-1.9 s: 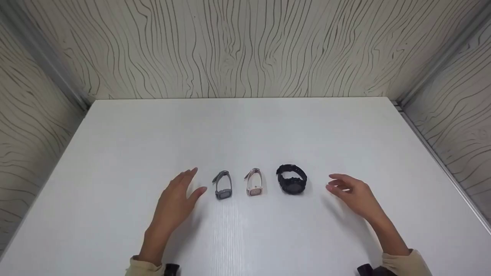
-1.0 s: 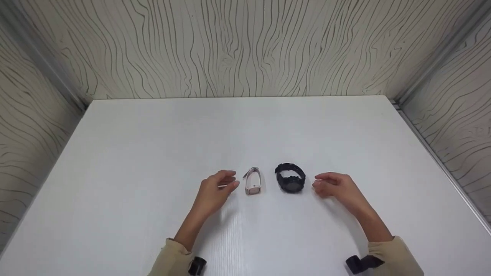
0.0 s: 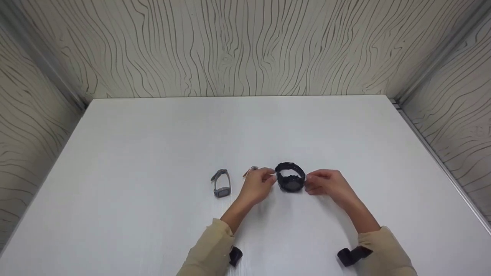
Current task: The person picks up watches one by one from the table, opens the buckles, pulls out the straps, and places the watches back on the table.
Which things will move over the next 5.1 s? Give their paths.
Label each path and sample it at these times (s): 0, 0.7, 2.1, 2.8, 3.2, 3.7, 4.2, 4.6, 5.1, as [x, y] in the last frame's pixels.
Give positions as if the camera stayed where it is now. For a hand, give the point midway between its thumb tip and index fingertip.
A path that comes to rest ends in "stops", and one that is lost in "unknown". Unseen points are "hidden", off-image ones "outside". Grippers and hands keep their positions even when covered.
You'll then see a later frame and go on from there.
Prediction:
black digital sports watch: [290, 178] [290, 178] [290, 176] [282, 179] [278, 183] [274, 188] [271, 191] stops
left hand: [281, 181] [283, 183] [283, 180] [275, 181] [270, 186] [267, 193] [263, 195] stops
right hand: [312, 184] [310, 183] [309, 182] [303, 185] [299, 188] [294, 193] [290, 196] [288, 194] [287, 192]

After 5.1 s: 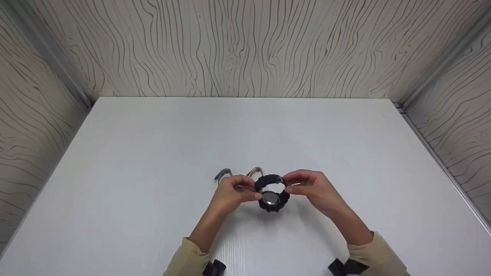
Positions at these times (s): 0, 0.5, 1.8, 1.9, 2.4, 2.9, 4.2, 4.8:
right hand: [290, 192] [288, 194] [287, 196] [285, 195] [282, 196] [281, 198] [276, 196] [276, 194]

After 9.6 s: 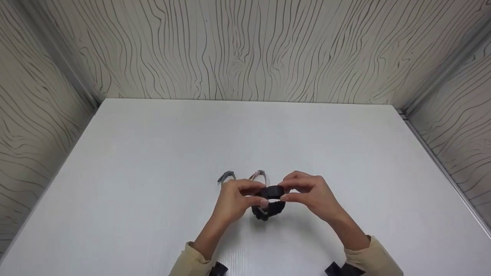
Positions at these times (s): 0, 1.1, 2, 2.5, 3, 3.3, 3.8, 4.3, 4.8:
right hand: [286, 200] [284, 200] [291, 194] stops

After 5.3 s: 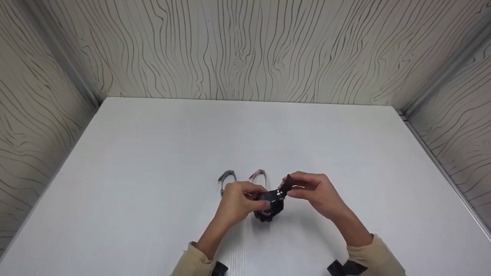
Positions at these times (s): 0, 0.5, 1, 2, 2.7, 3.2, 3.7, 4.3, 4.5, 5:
left hand: [274, 205] [273, 199] [276, 189] [280, 197] [280, 197] [279, 198] [275, 197] [273, 195] [273, 196] [271, 199]

